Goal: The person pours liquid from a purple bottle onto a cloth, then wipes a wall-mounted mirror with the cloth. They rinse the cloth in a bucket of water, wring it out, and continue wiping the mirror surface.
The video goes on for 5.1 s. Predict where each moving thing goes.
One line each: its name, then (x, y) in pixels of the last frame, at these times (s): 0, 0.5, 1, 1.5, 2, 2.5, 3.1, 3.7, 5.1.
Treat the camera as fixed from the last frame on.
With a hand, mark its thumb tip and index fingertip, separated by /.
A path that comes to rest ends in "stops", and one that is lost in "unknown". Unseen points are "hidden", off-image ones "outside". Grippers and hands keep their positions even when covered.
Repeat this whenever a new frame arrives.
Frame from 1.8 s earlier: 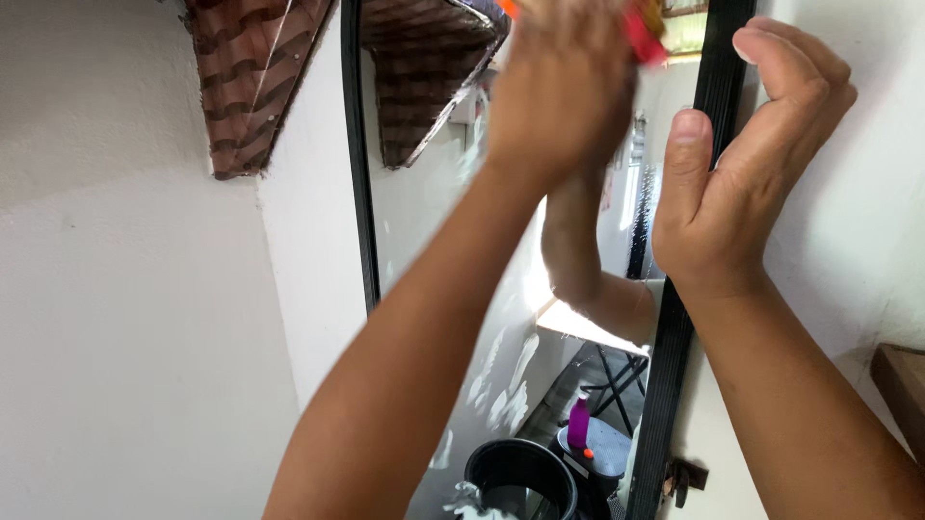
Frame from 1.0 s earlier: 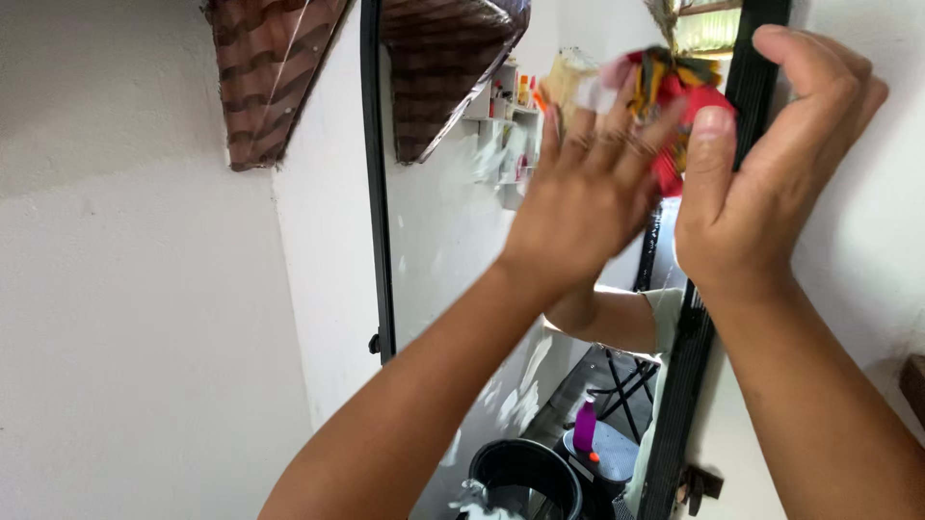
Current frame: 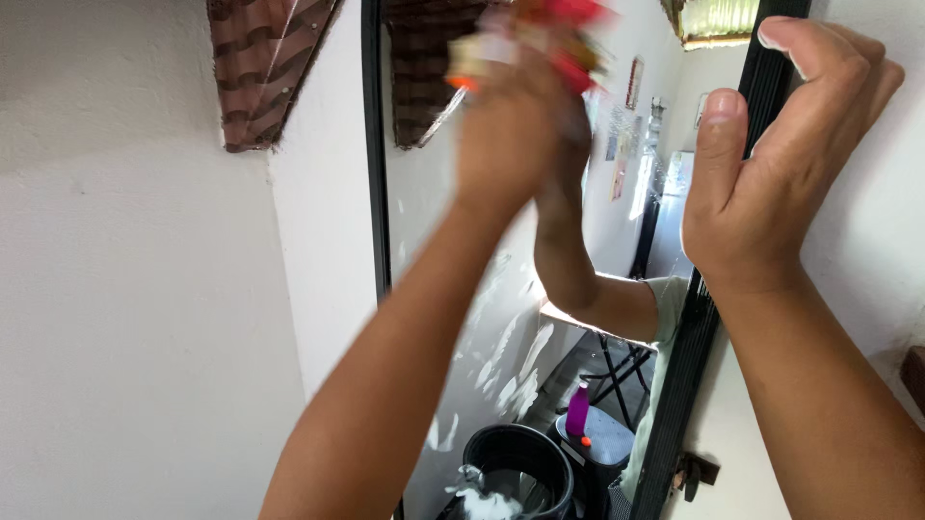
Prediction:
multicolored patchwork cloth: (532, 40) (401, 97) (538, 147) (540, 123) (469, 71) (619, 173) (472, 148) (408, 127) (498, 126)
left hand: (537, 100)/(522, 39) (423, 118)/(402, 85) (547, 203)/(527, 148) (590, 183)/(555, 113) (498, 129)/(483, 72) (669, 257)/(667, 196) (507, 187)/(484, 130) (429, 172)/(401, 144) (531, 179)/(518, 114)
right hand: (721, 118)/(766, 53) (717, 118)/(747, 67) (761, 113)/(776, 57) (760, 106)/(773, 60) (659, 126)/(721, 40) (715, 117)/(742, 54) (767, 132)/(764, 73) (770, 130)/(771, 78) (760, 128)/(766, 84)

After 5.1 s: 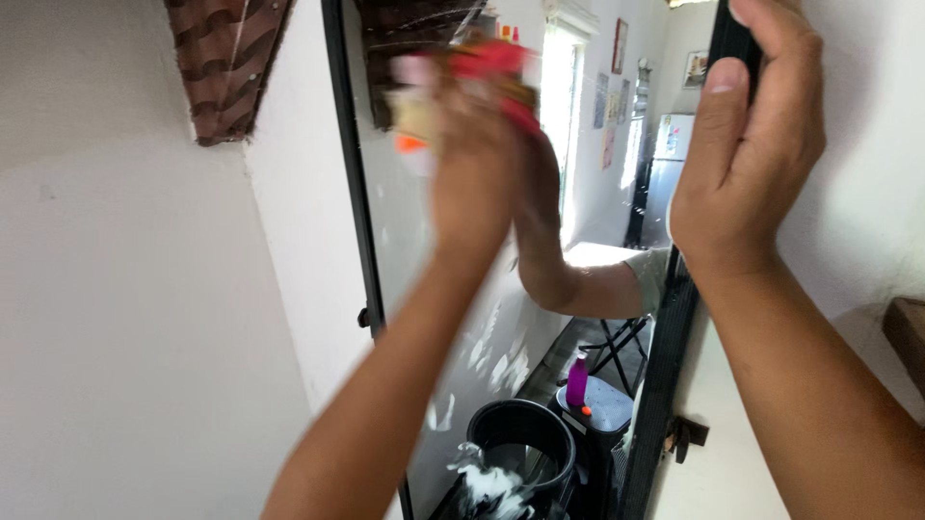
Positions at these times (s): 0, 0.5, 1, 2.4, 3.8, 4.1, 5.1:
multicolored patchwork cloth: (462, 90) (422, 55) (584, 172) (369, 60) (524, 53) (551, 48) (367, 29)
left hand: (501, 146)/(483, 75) (454, 85)/(423, 30) (612, 227)/(609, 159) (397, 102)/(385, 57) (554, 125)/(543, 44) (559, 126)/(566, 46) (397, 57)/(386, 35)
right hand: (728, 69)/(734, 21) (741, 76)/(743, 25) (738, 78)/(732, 33) (737, 78)/(738, 34) (743, 70)/(741, 27) (755, 72)/(752, 16) (741, 74)/(738, 24)

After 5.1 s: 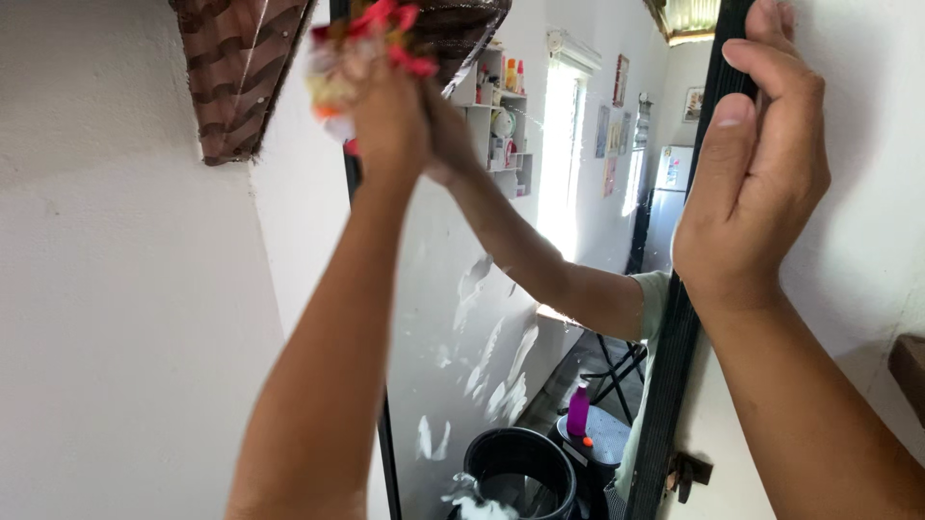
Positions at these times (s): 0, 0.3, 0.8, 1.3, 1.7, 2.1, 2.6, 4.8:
multicolored patchwork cloth: (367, 58) (466, 47) (574, 58) (606, 167) (561, 58) (597, 166) (572, 196) (513, 224)
left hand: (396, 84)/(386, 63) (522, 76)/outside (649, 101)/(629, 17) (655, 256)/(660, 168) (627, 86)/(613, 4) (648, 234)/(650, 149) (634, 262)/(614, 178) (561, 247)/(555, 211)
right hand: (733, 97)/(728, 49) (752, 100)/(740, 50) (744, 96)/(735, 51) (758, 87)/(734, 52) (742, 90)/(717, 62) (759, 91)/(731, 57) (729, 118)/(711, 130) unknown

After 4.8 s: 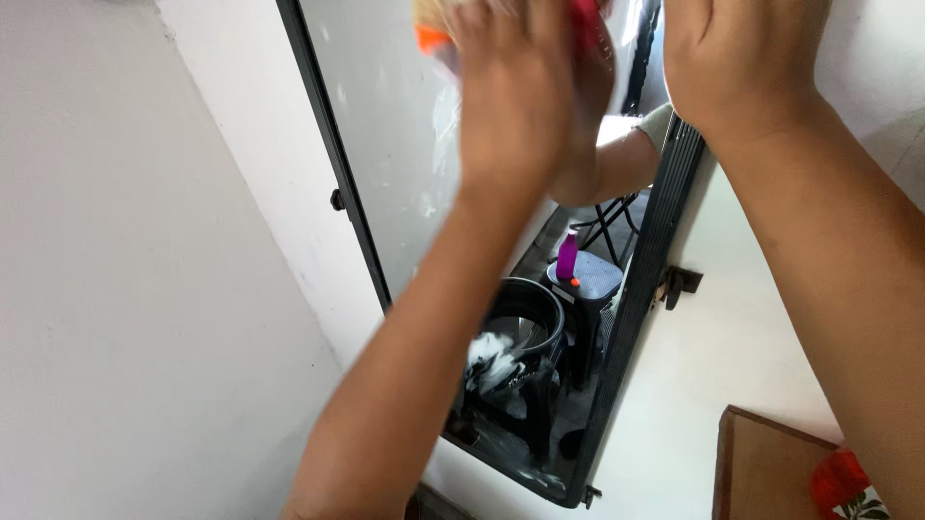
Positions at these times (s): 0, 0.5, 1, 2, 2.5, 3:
multicolored patchwork cloth: (506, 20) (449, 85) (589, 142) (597, 121) (340, 81) (601, 116)
left hand: (566, 49)/outside (465, 139)/(459, 90) (604, 204)/(615, 136) (609, 198)/(633, 127) (383, 116)/(342, 57) (600, 183)/(564, 135)

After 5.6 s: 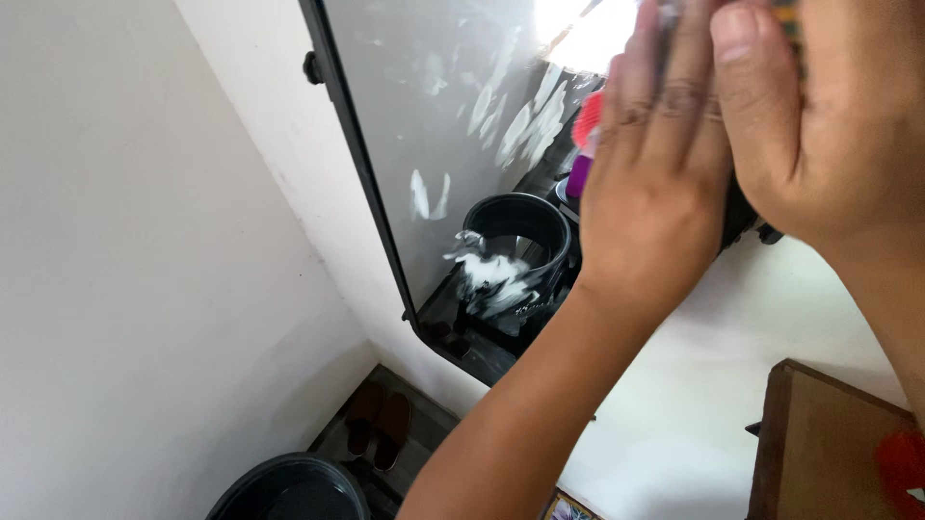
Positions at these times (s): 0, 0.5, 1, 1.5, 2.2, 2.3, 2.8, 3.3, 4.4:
multicolored patchwork cloth: (679, 65) (640, 174) (620, 70) (582, 161) (607, 84) (631, 105) (487, 104) (610, 105) (594, 150)
left hand: (707, 130)/(727, 49) (647, 246)/(646, 183) (687, 183)/(635, 103) (621, 228)/(601, 166) (647, 178)/(622, 106) (669, 196)/(650, 120) (509, 179)/(497, 109) (620, 177)/(618, 111) (622, 213)/(620, 139)

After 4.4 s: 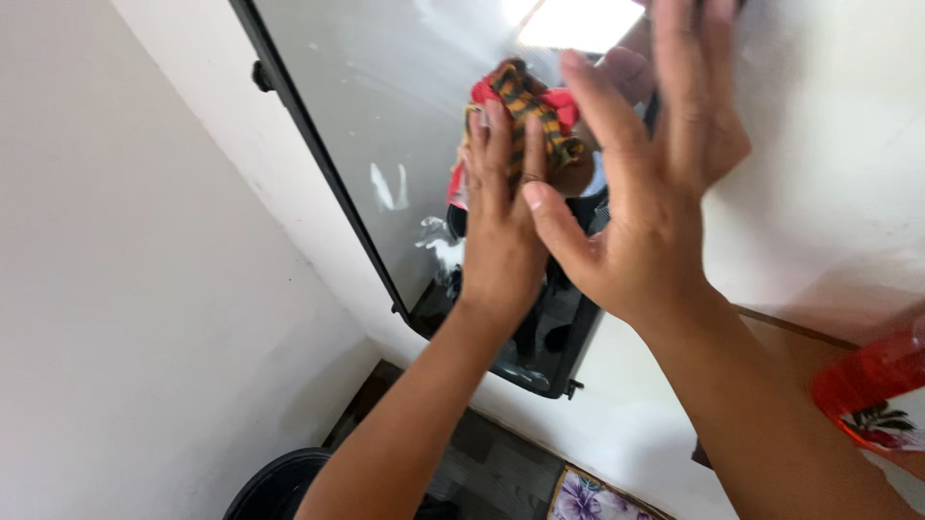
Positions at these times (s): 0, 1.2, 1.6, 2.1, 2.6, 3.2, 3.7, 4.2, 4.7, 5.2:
multicolored patchwork cloth: (513, 127) (413, 120) (451, 92) (345, 72) (490, 101) (387, 60) (535, 162) (358, 158) (505, 180) (354, 168)
left hand: (552, 184)/(529, 114) (449, 170)/(410, 104) (456, 154)/(465, 84) (361, 135)/(325, 50) (488, 173)/(500, 98) (425, 140)/(385, 51) (536, 210)/(557, 157) (386, 217)/(344, 144) (496, 240)/(521, 183) (384, 218)/(344, 156)
right hand: (540, 181)/(578, 67) (533, 205)/(585, 95) (538, 212)/(581, 111) (557, 207)/(619, 103) (554, 211)/(631, 101) (563, 193)/(651, 86) (577, 206)/(648, 96) (569, 208)/(644, 110) (578, 212)/(647, 125) (583, 202)/(644, 122)

